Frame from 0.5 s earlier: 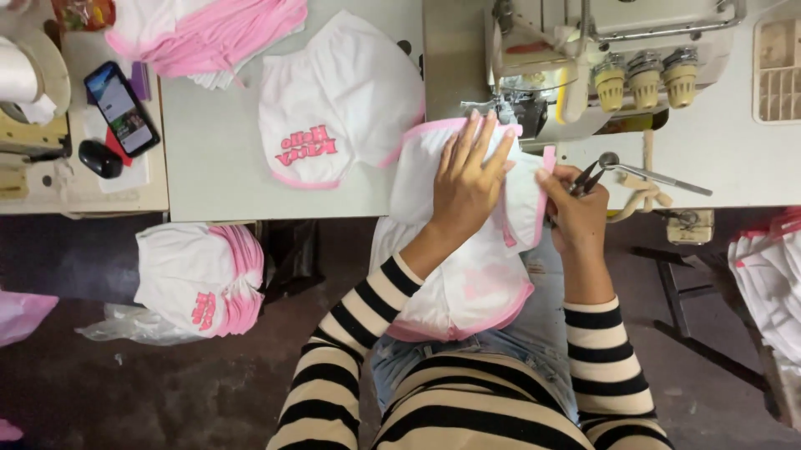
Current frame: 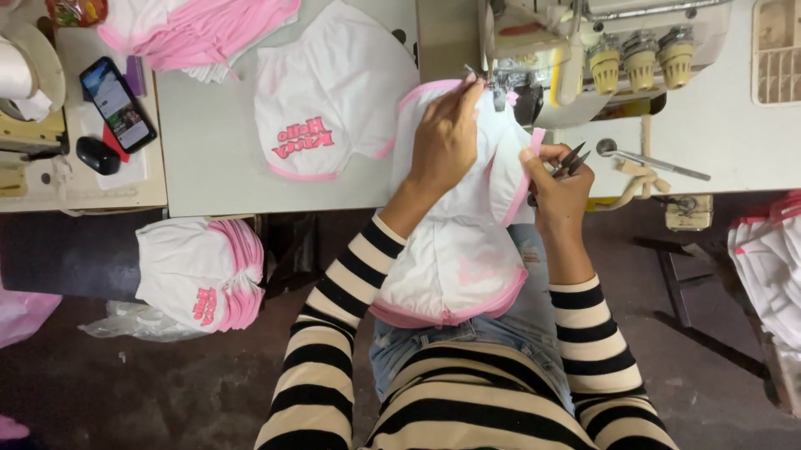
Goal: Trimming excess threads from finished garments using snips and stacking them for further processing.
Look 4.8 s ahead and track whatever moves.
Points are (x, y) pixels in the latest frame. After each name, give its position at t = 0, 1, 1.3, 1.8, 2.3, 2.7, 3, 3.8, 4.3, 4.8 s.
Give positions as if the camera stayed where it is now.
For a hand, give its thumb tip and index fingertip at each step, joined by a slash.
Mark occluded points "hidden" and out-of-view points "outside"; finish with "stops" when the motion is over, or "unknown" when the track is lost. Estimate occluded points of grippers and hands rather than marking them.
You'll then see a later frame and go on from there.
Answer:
black thread snips: (566, 165) (564, 150) (567, 146) (545, 160) (538, 151) (539, 168) (521, 157) (459, 127) (498, 159) (516, 139)
white shorts with pink trim: (463, 160) (461, 153) (470, 155) (459, 83) (424, 59) (419, 76) (433, 139) (433, 117) (436, 168) (429, 214)
left hand: (471, 107)/(478, 76) (504, 122)/(506, 123) (426, 178)/(396, 138) (462, 158)/(486, 140) (423, 127)/(440, 84) (399, 101)/(416, 85) (434, 150)/(450, 148) (467, 71)/(476, 30) (444, 129)/(424, 85) (445, 182)/(445, 169)
right hand: (527, 150)/(534, 158) (533, 135)/(522, 147) (535, 135)/(532, 141) (502, 149)/(508, 163) (500, 133)/(517, 162) (520, 140)/(506, 164) (482, 150)/(486, 160) (464, 125)/(460, 120) (479, 165)/(483, 144) (491, 152)/(484, 138)

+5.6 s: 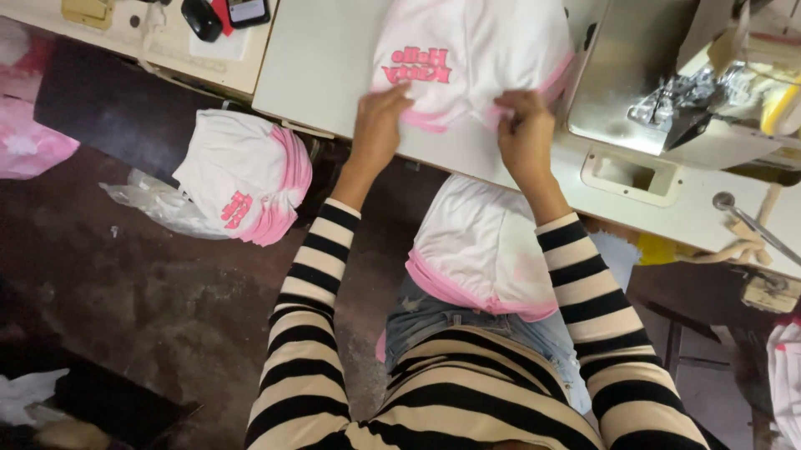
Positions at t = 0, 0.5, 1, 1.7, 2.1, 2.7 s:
black thread snips: (511, 120) (575, 303) (581, 260) (571, 250) (544, 238) (721, 262)
white shorts with pink trim: (469, 56) (461, 120) stops
white shorts with pink trim: (482, 247) (499, 250) (499, 242) (502, 240) (492, 243) (564, 227)
left hand: (384, 116)/(409, 100) (451, 273)/(459, 266) (474, 254)/(480, 254) (495, 247)/(497, 237) (498, 220)/(490, 215) (614, 187)/(608, 180)
right hand: (511, 119)/(497, 102) (543, 300)/(538, 284) (556, 267)/(550, 258) (539, 256)/(539, 249) (525, 238)/(530, 229) (662, 238)/(677, 247)

